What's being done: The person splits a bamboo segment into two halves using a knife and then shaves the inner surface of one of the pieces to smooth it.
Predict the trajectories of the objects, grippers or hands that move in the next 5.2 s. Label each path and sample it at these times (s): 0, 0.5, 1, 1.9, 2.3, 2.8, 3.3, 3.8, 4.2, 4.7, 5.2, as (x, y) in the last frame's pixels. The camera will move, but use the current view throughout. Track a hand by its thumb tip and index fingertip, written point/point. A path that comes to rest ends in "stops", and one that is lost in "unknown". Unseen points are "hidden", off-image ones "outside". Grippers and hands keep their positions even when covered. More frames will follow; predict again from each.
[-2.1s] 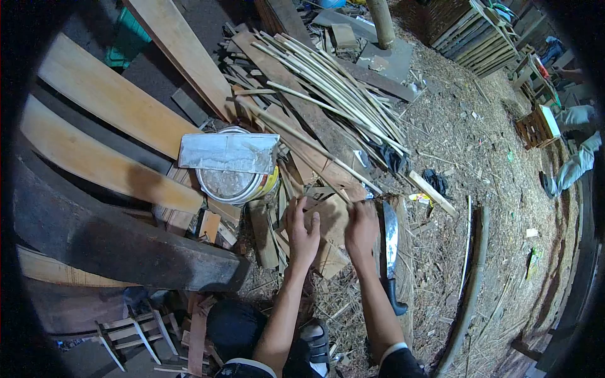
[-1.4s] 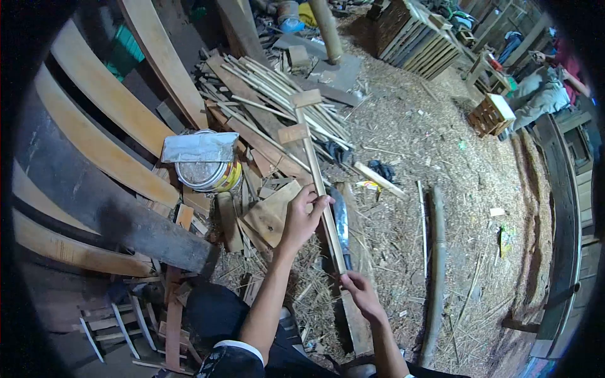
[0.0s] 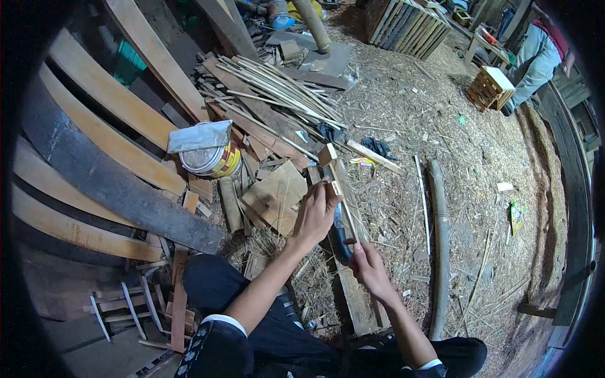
wooden stick with two cross blocks: (341, 197) (330, 204) (320, 198) (281, 174) (281, 174) (281, 174) (281, 174) (281, 174) (281, 174) (281, 174) hidden
large knife with black handle: (338, 225) (338, 225) (338, 225) (338, 225) (338, 225) (338, 225) (337, 212) (370, 236) (471, 233) (506, 251) (492, 281)
short bamboo segment: (231, 204) (231, 204) (231, 204) (231, 204) (232, 203) (243, 192) (303, 195) (364, 195) (467, 229) (503, 261) (492, 276)
left hand: (344, 195)/(328, 181) (329, 198)/(316, 184) (313, 188)/(298, 170) (249, 212)/(236, 197) (240, 231)/(237, 208) (233, 182)/(231, 176) (311, 203)/(302, 180) (365, 183)/(353, 158) (478, 238)/(479, 213) (505, 268)/(514, 253) (492, 277)/(503, 271)
right hand: (356, 243)/(350, 248) (339, 251)/(341, 249) (339, 241)/(339, 241) (266, 215)/(263, 195) (263, 219)/(259, 201) (245, 209)/(255, 187) (330, 224)/(344, 202) (375, 257)/(381, 257) (472, 274)/(469, 270) (507, 278)/(510, 273) (496, 301)/(494, 301)

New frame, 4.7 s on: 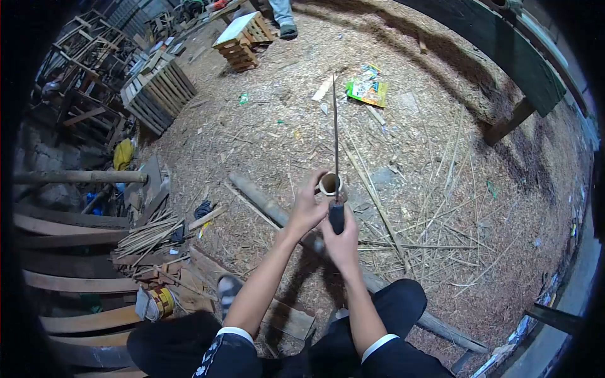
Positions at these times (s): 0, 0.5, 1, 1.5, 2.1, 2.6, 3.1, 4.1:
large knife with black handle: (337, 165) (370, 197) (369, 203) (383, 209) (356, 194) (371, 211) (374, 205) (351, 206)
short bamboo segment: (329, 187) (341, 210) (343, 194) (344, 215) (327, 200) (346, 211) (347, 206) (344, 202)
left hand: (334, 195)/(326, 169) (335, 215)/(344, 193) (341, 199)/(341, 175) (340, 205)/(339, 173) (309, 227)/(312, 191) (314, 258)/(316, 228) (312, 246)/(315, 204) (332, 211)/(340, 191)
right hand: (324, 216)/(330, 202) (360, 237)/(368, 233) (345, 235)/(353, 237) (342, 242)/(361, 241) (314, 226)/(328, 219) (330, 238)/(339, 235) (321, 236)/(340, 229) (329, 250)/(336, 253)

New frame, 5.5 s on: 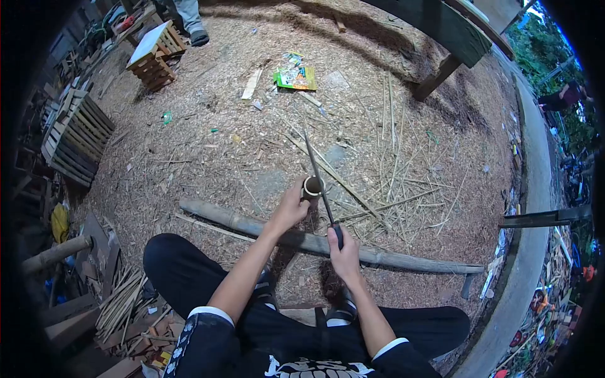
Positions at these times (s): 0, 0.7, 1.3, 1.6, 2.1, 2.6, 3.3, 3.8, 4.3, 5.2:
large knife with black handle: (322, 192) (320, 190) (343, 191) (341, 187) (352, 188) (346, 184) (342, 187) (355, 183) (345, 188) (348, 189)
short bamboo segment: (312, 189) (311, 184) (336, 187) (334, 183) (345, 183) (339, 183) stops
left hand: (304, 197)/(305, 173) (306, 196)/(305, 170) (326, 192)/(330, 169) (327, 190)/(330, 167) (338, 193)/(338, 171) (331, 190)/(335, 164) (332, 193)/(332, 169) (335, 192)/(334, 170) (334, 191)/(332, 171) (320, 174)/(315, 158)
right hand: (328, 227)/(332, 231) (327, 221)/(333, 224) (343, 228)/(346, 232) (344, 222)/(346, 227) (352, 222)/(351, 228) (350, 224)/(351, 230) (347, 226)/(349, 232) (354, 227)/(353, 232) (347, 223)/(347, 230) (347, 223)/(347, 229)

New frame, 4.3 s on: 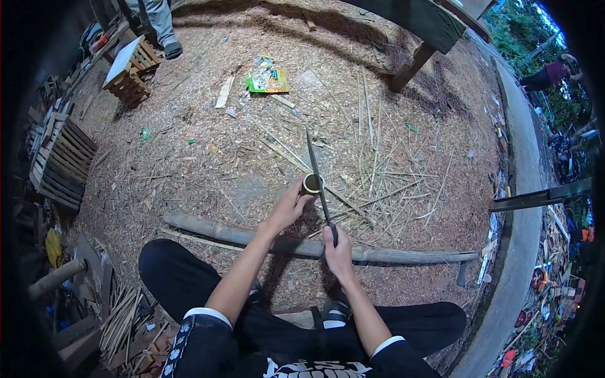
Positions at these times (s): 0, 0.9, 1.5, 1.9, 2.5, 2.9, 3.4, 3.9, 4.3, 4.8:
large knife with black handle: (320, 189) (323, 190) (310, 190) (318, 174) (312, 175) (313, 181) (306, 193) (309, 202) (308, 193) (307, 197)
short bamboo segment: (312, 186) (310, 189) (300, 192) (302, 177) (296, 172) (301, 181) (298, 188) (300, 192) (302, 186) (297, 189)
left hand: (310, 193)/(307, 173) (292, 178)/(287, 162) (285, 187)/(282, 172) (283, 193)/(280, 179) (271, 189)/(267, 176) (275, 192)/(271, 178) (275, 191)/(270, 178) (274, 190)/(271, 178) (265, 186)/(260, 174) (259, 185)/(254, 174)
right hand: (325, 225)/(327, 231) (324, 225)/(327, 231) (316, 222)/(321, 226) (322, 216)/(324, 224) (312, 219)/(315, 221) (315, 215)/(317, 221) (311, 217)/(315, 222) (311, 220)/(316, 226) (312, 215)/(312, 217) (311, 214)/(315, 217)

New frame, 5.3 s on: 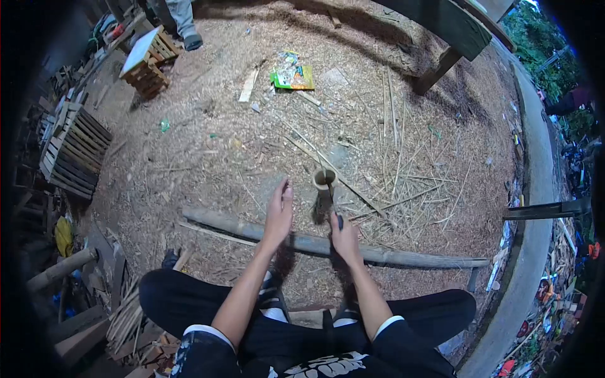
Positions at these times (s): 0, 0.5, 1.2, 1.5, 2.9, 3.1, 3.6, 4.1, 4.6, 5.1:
large knife with black handle: (331, 193) (338, 197) (331, 190) (331, 195) (382, 175) (384, 175) (382, 165) (392, 182) (365, 180) (373, 186)
short bamboo segment: (324, 186) (335, 191) (347, 166) (349, 165) (359, 178) (374, 190) (361, 203) (354, 223) (333, 234) (313, 225)
split bamboo half: hidden hidden (309, 180) (291, 170) stops
left hand: (289, 187)/(285, 178) (290, 188)/(286, 177) (293, 187)/(288, 174) (297, 192)/(290, 180) (349, 195)/(347, 196) (353, 219)/(349, 214) (357, 232)/(354, 203) (332, 239)/(332, 223) (331, 233)/(332, 216) (299, 199)/(294, 183)
right hand: (333, 210)/(336, 212) (339, 214)/(340, 214) (340, 209)/(343, 210) (338, 212)/(341, 222) (374, 200)/(373, 209) (365, 196)/(365, 202) (358, 217)/(365, 209) (356, 219)/(366, 210) (342, 234)/(354, 222) (350, 226)/(357, 221)

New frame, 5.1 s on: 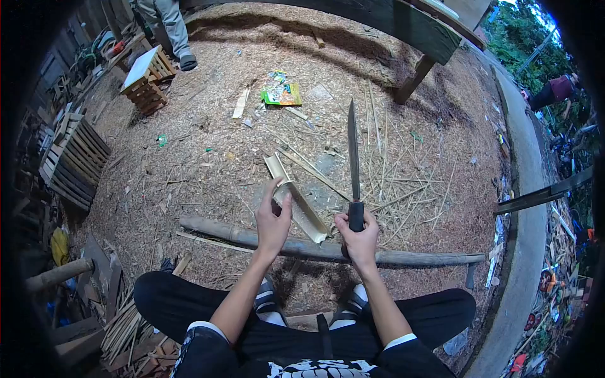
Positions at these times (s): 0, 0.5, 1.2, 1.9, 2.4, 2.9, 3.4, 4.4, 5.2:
large knife with black handle: (355, 178) (362, 179) (356, 187) (338, 191) (340, 194) (340, 193) (339, 194) (332, 194) (341, 193)
short bamboo segment: (302, 213) (297, 207) (327, 194) (329, 195) (331, 196) (332, 194) (332, 195) (325, 193) (333, 192)
left hand: (289, 191)/(284, 177) (292, 199)/(295, 187) (321, 191)/(324, 177) (333, 194)/(332, 181) (333, 195)/(334, 181) (333, 195)/(333, 182) (334, 196)/(333, 181) (323, 186)/(319, 188) (330, 186)/(324, 186)
right hand: (337, 215)/(344, 212) (350, 210)/(352, 213) (349, 217)/(352, 223) (336, 223)/(341, 225) (336, 225)/(341, 225) (336, 224)/(341, 228) (335, 225)/(341, 227) (331, 225)/(336, 226) (340, 221)/(342, 223)

